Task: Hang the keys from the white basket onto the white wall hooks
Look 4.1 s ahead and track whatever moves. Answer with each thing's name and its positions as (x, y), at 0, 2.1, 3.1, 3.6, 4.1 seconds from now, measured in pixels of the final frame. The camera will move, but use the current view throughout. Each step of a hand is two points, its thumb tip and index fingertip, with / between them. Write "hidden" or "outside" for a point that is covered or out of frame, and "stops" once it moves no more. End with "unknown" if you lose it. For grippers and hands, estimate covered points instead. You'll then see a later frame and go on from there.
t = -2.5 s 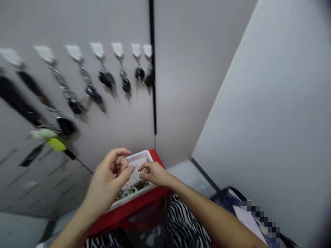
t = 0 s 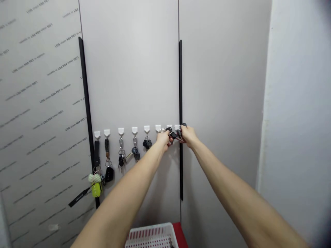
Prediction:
black keys on silver clip: (122, 156) (122, 156) hidden hidden (107, 139)
black and brass keys on silver clip: (135, 152) (135, 152) (132, 137) hidden hidden
bunch of black-headed keys: (147, 143) (147, 143) (140, 131) (127, 140) (116, 140)
left hand: (170, 131)/(172, 133) (129, 214)/(132, 201) (134, 129)/(132, 131) unknown

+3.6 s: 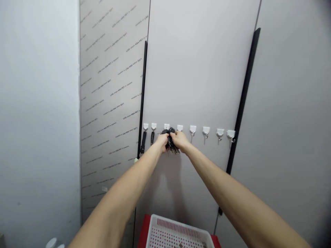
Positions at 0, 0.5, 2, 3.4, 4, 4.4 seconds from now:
keychain with neon green tag and black strap: (143, 145) (143, 145) (139, 155) (169, 241) stops
black car fob with leather strap: (153, 138) (153, 138) (151, 147) outside stops
bunch of black-headed keys: (173, 136) (163, 134) hidden hidden hidden hidden
right hand: (171, 132)/(169, 136) (161, 134)/(160, 135) (149, 136)/(149, 137) (193, 224)/(198, 240) (204, 157)/(204, 181) (186, 196)/(189, 216)

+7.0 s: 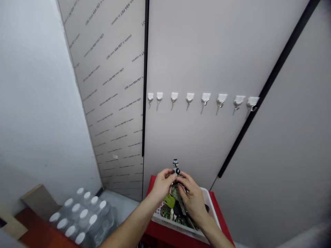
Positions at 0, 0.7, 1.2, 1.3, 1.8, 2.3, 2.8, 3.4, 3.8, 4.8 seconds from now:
keychain with neon green tag and black strap: (172, 189) (170, 193) (165, 187) (163, 189) (161, 190) (160, 183) (148, 160) (142, 134) (148, 133) (147, 132)
left hand: (177, 174)/(177, 173) (163, 173)/(159, 163) (171, 175)/(172, 179) (168, 170)/(171, 176) (167, 168)/(167, 172) (164, 160)/(164, 166) (156, 139)/(155, 138) (146, 111)/(146, 112) (149, 110)/(149, 112) (148, 108)/(149, 112)
right hand: (179, 185)/(174, 177) (178, 182)/(176, 181) (185, 163)/(184, 159) (185, 161)/(183, 158) (170, 167)/(164, 174) (164, 153)/(166, 155) (155, 128)/(161, 128) (146, 104)/(148, 103) (146, 104)/(146, 102) (149, 102)/(146, 99)

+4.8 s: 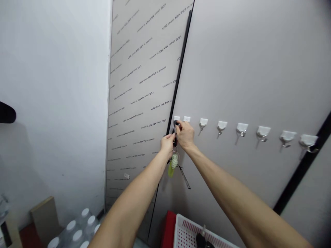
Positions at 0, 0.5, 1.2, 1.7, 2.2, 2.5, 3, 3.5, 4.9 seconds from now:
black car fob with leather strap: hidden hidden hidden outside (218, 213) (194, 162) (185, 148) (182, 148) (182, 149)
left hand: (176, 133)/(176, 136) (174, 140)/(173, 139) (202, 239)/(206, 234) outside (216, 227)/(217, 220) (193, 173)/(194, 169) (185, 153)/(186, 153) (181, 160)/(181, 155) outside
right hand: (178, 126)/(175, 123) (178, 140)/(175, 133) outside outside/(227, 246) (215, 188)/(211, 183) (193, 144)/(193, 141) (186, 130)/(185, 128) (190, 147)/(189, 144) outside

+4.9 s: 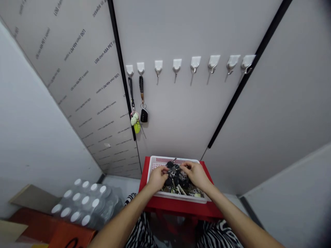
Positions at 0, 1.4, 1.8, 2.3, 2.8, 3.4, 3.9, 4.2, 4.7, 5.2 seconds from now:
black and brass keys on silver clip: hidden hidden hidden (174, 168) (172, 168) (166, 167) (160, 130) (156, 96) (159, 97) (157, 98)
left hand: (167, 176)/(169, 171) (167, 164)/(167, 165) (173, 166)/(171, 169) (171, 164)/(171, 162) (170, 162)/(170, 161) (158, 154)/(159, 154) (159, 126)/(163, 130) (152, 92)/(155, 96) (158, 94)/(160, 96) (160, 152)/(163, 148)
right hand: (181, 166)/(180, 170) (175, 169)/(176, 171) (178, 167)/(180, 167) (177, 173)/(175, 172) (179, 172)/(176, 170) (176, 168)/(175, 167) (160, 118)/(164, 116) (153, 82)/(158, 78) (157, 83)/(159, 82) (180, 159)/(177, 159)

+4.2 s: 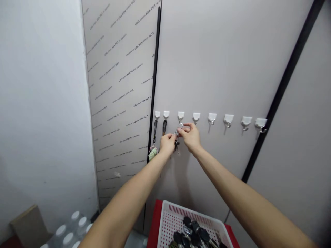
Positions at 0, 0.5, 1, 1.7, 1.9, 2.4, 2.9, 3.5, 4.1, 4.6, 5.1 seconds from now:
black keys on silver clip: hidden hidden hidden (197, 230) (197, 231) (195, 228) (193, 223) (193, 222) (202, 218) (195, 168) (195, 134)
left hand: (175, 136)/(178, 139) (179, 137)/(180, 139) (177, 198)/(179, 194) (189, 237)/(193, 231) (191, 238)/(197, 228) (194, 230)/(190, 223) (193, 219)/(189, 215) (198, 228)/(194, 219) (198, 221)/(197, 203) (196, 163)/(200, 171) (198, 139)/(197, 135)
right hand: (178, 130)/(182, 126) (179, 128)/(181, 127) (200, 215)/(196, 214) (203, 223)/(203, 227) (202, 221)/(204, 226) (200, 219)/(196, 222) (196, 236)/(193, 214) (198, 226)/(194, 215) (206, 214)/(202, 209) (197, 161)/(197, 158) (196, 127)/(196, 126)

